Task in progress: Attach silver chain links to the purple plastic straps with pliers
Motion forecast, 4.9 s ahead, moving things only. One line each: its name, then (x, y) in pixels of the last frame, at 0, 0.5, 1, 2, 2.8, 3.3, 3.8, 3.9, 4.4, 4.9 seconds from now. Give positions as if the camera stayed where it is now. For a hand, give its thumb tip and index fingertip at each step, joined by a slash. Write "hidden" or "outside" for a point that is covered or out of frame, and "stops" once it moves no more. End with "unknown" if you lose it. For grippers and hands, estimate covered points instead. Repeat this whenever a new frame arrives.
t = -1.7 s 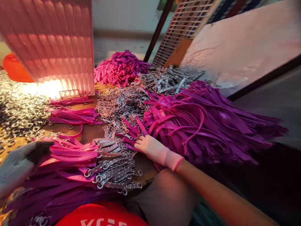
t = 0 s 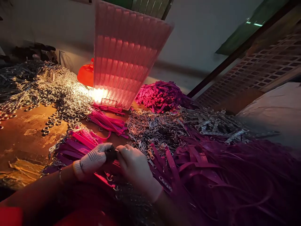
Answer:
silver chain link: (116, 153) (129, 149) (141, 145) (122, 149) (141, 154) hidden hidden hidden hidden hidden
purple plastic strap: hidden hidden (126, 131) (117, 146) (107, 143) hidden hidden hidden hidden hidden
silver chain link: hidden hidden hidden hidden hidden hidden hidden hidden (179, 116) (115, 139)
left hand: (117, 155)/(116, 155) (128, 142)/(127, 145) (126, 130)/(123, 133) unknown
right hand: (120, 151)/(118, 152) (130, 151)/(129, 156) (147, 142)/(141, 140) (124, 153)/(125, 147) (128, 168)/(135, 162) (142, 146)/(138, 140) (159, 135)/(158, 132) (168, 127)/(168, 128) (178, 119)/(177, 122) (116, 141)/(111, 137)

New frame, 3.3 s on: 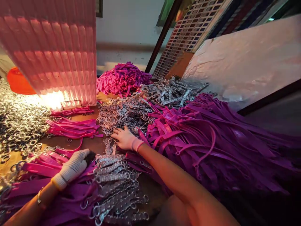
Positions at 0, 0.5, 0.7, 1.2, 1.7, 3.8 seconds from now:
silver chain link: hidden hidden hidden (140, 100) (79, 156) (83, 162)
left hand: (92, 157)/(94, 156) (91, 158)/(93, 156) (92, 156)/(93, 154) (77, 142)/(88, 143) (86, 160)/(89, 155) (82, 170)/(84, 173)
right hand: (117, 144)/(112, 138) (129, 125)/(128, 122) (133, 114)/(134, 115) (139, 103)/(140, 106) (81, 158)/(73, 156) (87, 160)/(84, 158)

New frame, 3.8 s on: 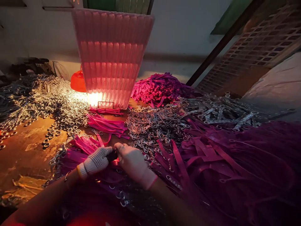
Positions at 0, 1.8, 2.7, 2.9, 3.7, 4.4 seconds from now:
silver chain link: hidden (165, 118) (119, 159) (122, 154) (121, 145) (117, 154)
purple plastic strap: hidden hidden hidden hidden (115, 135) (108, 178)
left hand: (115, 156)/(115, 160) (111, 144)/(111, 147) (119, 165)/(116, 167) (119, 149)/(118, 152) (114, 138)/(113, 142) (115, 161)/(112, 164)
right hand: (119, 150)/(116, 148) (160, 122)/(157, 123) (122, 163)/(122, 170) (123, 155)/(121, 156) (123, 144)/(118, 143) (122, 154)/(118, 150)

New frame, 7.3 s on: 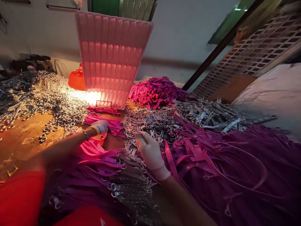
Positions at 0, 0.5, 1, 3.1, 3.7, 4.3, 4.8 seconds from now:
silver chain link: (137, 137) (131, 141) (129, 142) hidden hidden hidden hidden
purple plastic strap: hidden (116, 131) (118, 126) (100, 165) hidden hidden hidden
silver chain link: hidden hidden hidden (199, 110) (123, 142) (106, 152) (120, 149)
left hand: (114, 130)/(110, 131) (117, 136)/(117, 134) (124, 126)/(119, 132) unknown
right hand: (136, 133)/(135, 138) (133, 134)/(130, 138) (129, 139)/(124, 137) (193, 107)/(197, 114) (130, 129)/(127, 133) (110, 153)/(107, 151) (118, 150)/(119, 160)

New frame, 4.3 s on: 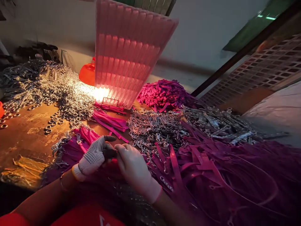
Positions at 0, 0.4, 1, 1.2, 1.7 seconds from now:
silver chain link: (115, 151) (129, 150) (141, 145) (136, 146) (127, 148)
purple plastic strap: hidden hidden hidden (125, 134) (120, 157)
left hand: (115, 149)/(115, 141) (133, 142)/(133, 140) unknown
right hand: (119, 153)/(116, 150) (127, 150)/(127, 160) (145, 142)/(140, 138) (138, 144)/(133, 140) (131, 149)/(126, 143)

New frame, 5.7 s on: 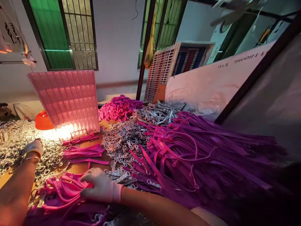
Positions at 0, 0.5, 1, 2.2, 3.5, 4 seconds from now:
silver chain link: hidden hidden (146, 115) (92, 187) (103, 189) (116, 170)
handful of silver rings: hidden (61, 142) (78, 175) hidden (98, 200) (110, 177)
right hand: (81, 195)/(82, 182) (137, 131)/(137, 131) (145, 118)/(146, 119) (100, 189)/(95, 184) (107, 191)/(109, 196) (116, 175)/(116, 182)

